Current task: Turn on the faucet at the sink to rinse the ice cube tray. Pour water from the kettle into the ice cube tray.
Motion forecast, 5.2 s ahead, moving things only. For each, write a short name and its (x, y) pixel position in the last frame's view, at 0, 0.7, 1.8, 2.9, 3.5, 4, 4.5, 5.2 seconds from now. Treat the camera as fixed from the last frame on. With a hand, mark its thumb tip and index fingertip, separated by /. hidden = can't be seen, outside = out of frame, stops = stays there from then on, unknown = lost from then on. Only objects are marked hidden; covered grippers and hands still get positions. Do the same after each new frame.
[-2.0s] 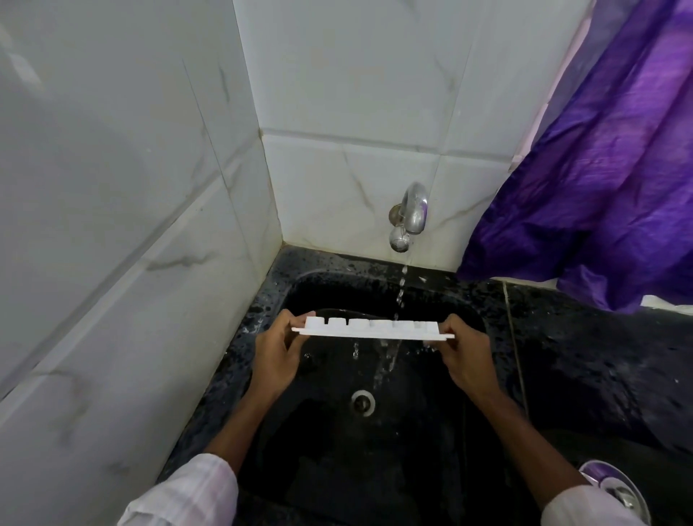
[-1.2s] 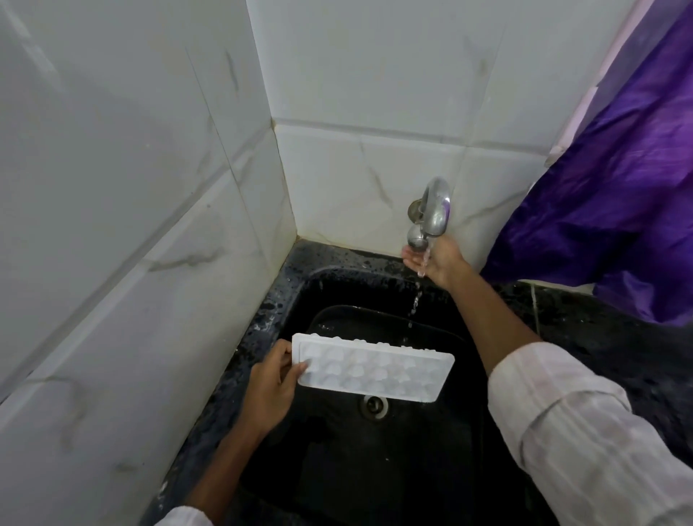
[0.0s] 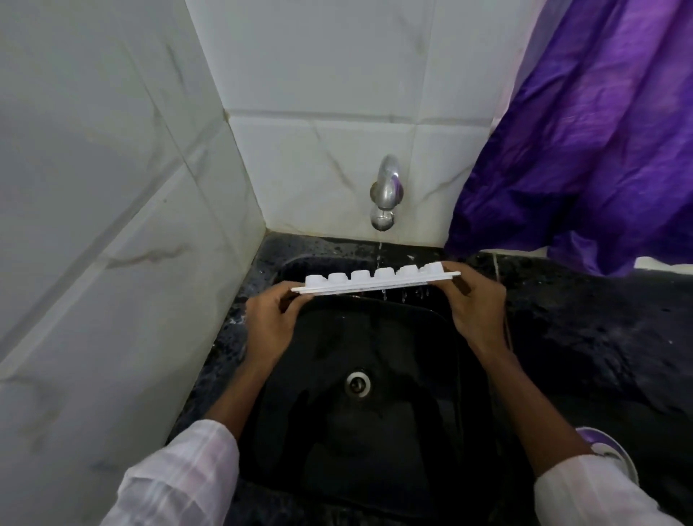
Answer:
white ice cube tray: (376, 281) (376, 305) (381, 329) (376, 330) (542, 344) (573, 375) (578, 386) (579, 383)
small steel kettle: (606, 457) (606, 457) (606, 457) (606, 457) (606, 457) (606, 457) (606, 457) (603, 470)
left hand: (307, 292)/(308, 284) (308, 308)/(307, 300) (315, 327)/(311, 325) (306, 323)/(299, 313) (443, 333)/(450, 313) (498, 372)/(498, 350) (511, 385)/(507, 366) (550, 449)/(559, 436)
right hand: (437, 277)/(435, 263) (436, 302)/(434, 295) (445, 303)/(441, 305) (453, 337)/(456, 314) (653, 373)/(644, 352) (668, 398)/(659, 381) (675, 400)/(664, 386) (640, 500)/(637, 513)

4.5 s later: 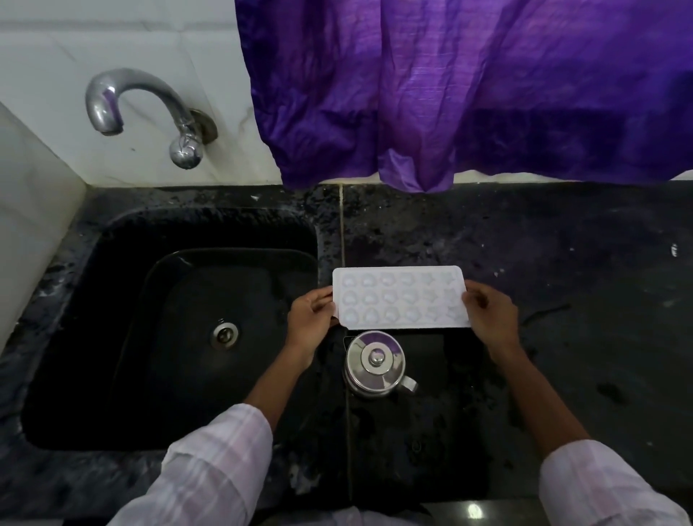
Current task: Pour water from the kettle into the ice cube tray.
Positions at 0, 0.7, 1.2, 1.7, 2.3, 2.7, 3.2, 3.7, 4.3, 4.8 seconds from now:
small steel kettle: (375, 363) (374, 364) (376, 368) (382, 344) (390, 333) (382, 331) (373, 325) (374, 321) (378, 314) (380, 305)
left hand: (331, 307)/(333, 290) (344, 356)/(353, 344) (349, 358)/(358, 342) (349, 338)/(358, 320) (363, 333)/(373, 316) (342, 345)/(352, 330) (315, 327)/(323, 318) (320, 306)/(328, 297) (332, 308)/(332, 291) (334, 309)/(333, 290)
right hand: (468, 294)/(464, 284) (401, 382)/(403, 393) (389, 376)/(406, 402) (402, 345)/(415, 373) (410, 332)/(423, 359) (401, 325)/(414, 351) (390, 313)/(409, 343) (390, 308)/(412, 334) (396, 300)/(420, 328) (397, 288)/(418, 316)

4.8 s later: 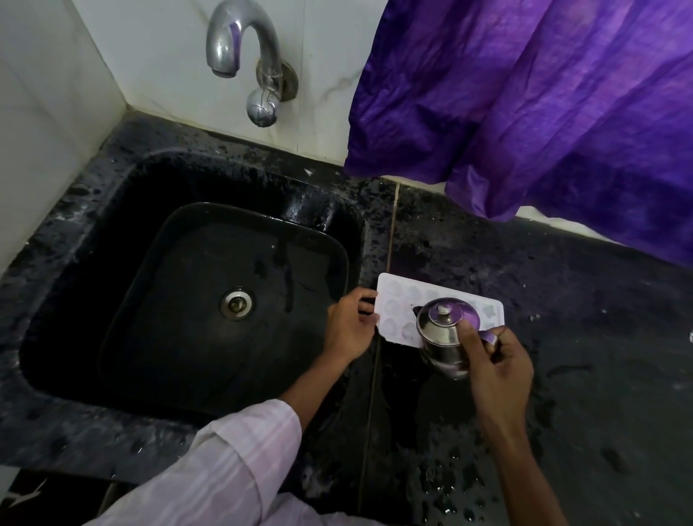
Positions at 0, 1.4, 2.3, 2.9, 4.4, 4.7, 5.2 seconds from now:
small steel kettle: (447, 336) (448, 319) (453, 317) (466, 323) (470, 343) (468, 343) (465, 355)
right hand: (467, 323)/(482, 356) (466, 298)/(480, 332) (472, 294)/(483, 326) (486, 301)/(495, 332) (487, 324)/(499, 357) (484, 323)/(498, 358) (482, 337)/(497, 373)

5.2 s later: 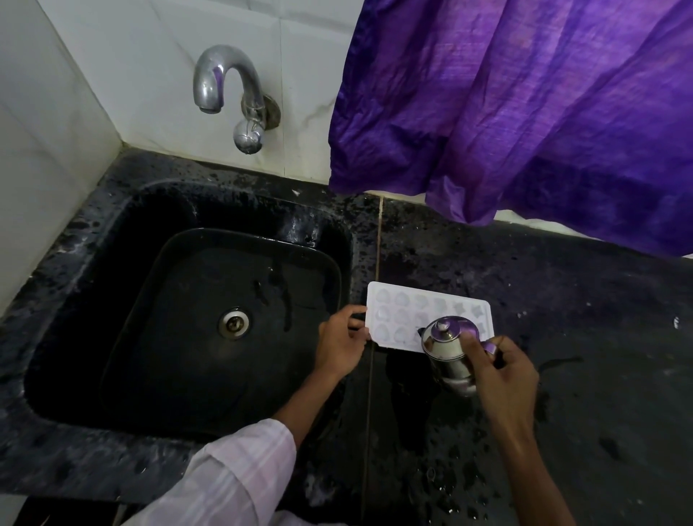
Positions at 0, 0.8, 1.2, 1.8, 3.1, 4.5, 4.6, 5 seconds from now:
small steel kettle: (452, 351) (466, 361) (478, 361) (479, 342) (496, 335) (513, 381) (514, 381) (521, 369)
right hand: (466, 333)/(483, 366) (482, 343)/(495, 375) (494, 343)/(507, 375) (493, 319)/(508, 350) (516, 312)/(524, 341) (533, 357)/(542, 392) (536, 358)/(543, 393) (543, 349)/(548, 382)

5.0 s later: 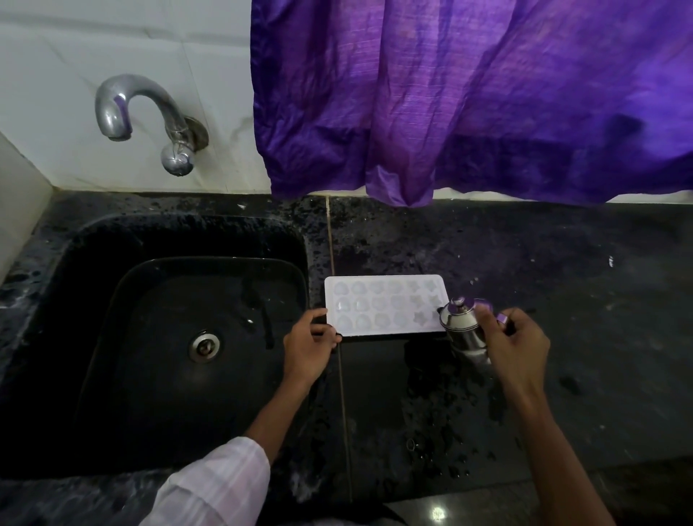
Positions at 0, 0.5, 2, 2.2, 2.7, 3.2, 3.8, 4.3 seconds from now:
small steel kettle: (468, 328) (463, 311) (477, 305) (478, 311) (480, 326) (485, 340) (481, 340) (395, 377)
left hand: (331, 327)/(327, 311) (331, 328)/(327, 313) (332, 330)/(328, 315) (333, 330)/(329, 315) (333, 331)/(328, 316) (334, 331)/(328, 316) (335, 335)/(327, 318) (324, 344)/(323, 329)
right hand: (481, 305)/(494, 334) (476, 290)/(488, 315) (488, 281)/(502, 305) (490, 287)/(504, 312) (492, 303)/(506, 327) (497, 317)/(513, 345) (500, 321)/(509, 352) (422, 369)/(441, 388)

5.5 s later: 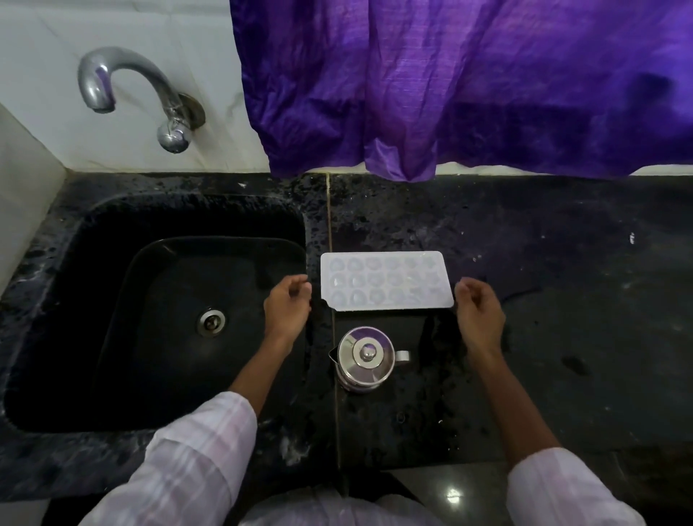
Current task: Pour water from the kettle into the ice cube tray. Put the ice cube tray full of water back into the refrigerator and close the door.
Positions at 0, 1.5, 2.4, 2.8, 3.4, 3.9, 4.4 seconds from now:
white ice cube tray: (387, 281) (409, 276) (526, 389) (606, 522) outside outside hidden
left hand: (305, 284)/(305, 277) (337, 271)/(338, 259) (445, 324)/(452, 309) (531, 416)/(541, 402) outside outside unknown
right hand: (459, 285)/(459, 280) (482, 270)/(468, 275) (652, 458)/(626, 439) outside outside outside unknown

